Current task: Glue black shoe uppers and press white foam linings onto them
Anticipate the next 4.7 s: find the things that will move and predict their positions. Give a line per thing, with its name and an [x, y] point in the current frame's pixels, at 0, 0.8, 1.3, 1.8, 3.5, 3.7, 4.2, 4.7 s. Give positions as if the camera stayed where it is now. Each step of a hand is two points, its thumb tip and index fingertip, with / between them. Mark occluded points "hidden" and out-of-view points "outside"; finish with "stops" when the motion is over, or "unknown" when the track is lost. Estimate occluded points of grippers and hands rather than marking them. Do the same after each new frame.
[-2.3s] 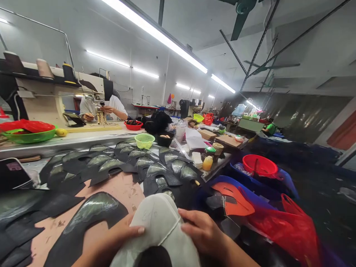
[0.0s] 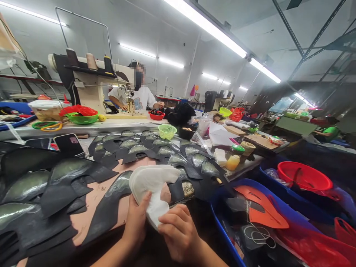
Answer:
stack of white foam linings: [152, 188] [154, 191] [158, 191] [154, 190] [139, 198] stops
left hand: [151, 190]/[144, 187] [154, 192]/[147, 188] [157, 193]/[151, 190] [154, 194]/[147, 193] [127, 208]/[129, 190] [130, 204]/[138, 192] stops
right hand: [166, 230]/[159, 230] [167, 222]/[159, 223] [162, 243]/[156, 249] [152, 225]/[152, 216] [144, 200]/[143, 203] [146, 195]/[147, 197] [139, 200]/[134, 200] [143, 186]/[142, 189]

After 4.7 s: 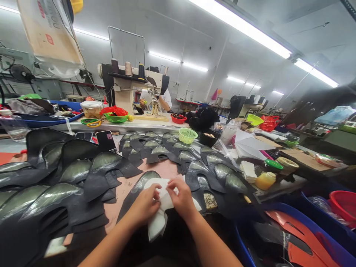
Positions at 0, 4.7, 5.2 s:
stack of white foam linings: [164, 196] [158, 191] [160, 192]
left hand: [155, 203]/[162, 190] [149, 187]/[152, 184] [153, 191]/[156, 188]

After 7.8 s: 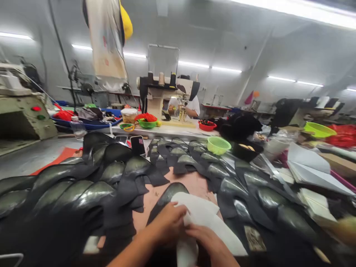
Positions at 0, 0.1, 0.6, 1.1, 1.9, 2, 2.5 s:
left hand: [183, 221]/[189, 224] [186, 217]/[188, 225] [188, 212]/[184, 221] [188, 213]/[185, 221] [189, 217]/[184, 226] [190, 226]/[184, 228] [179, 239]/[188, 247]

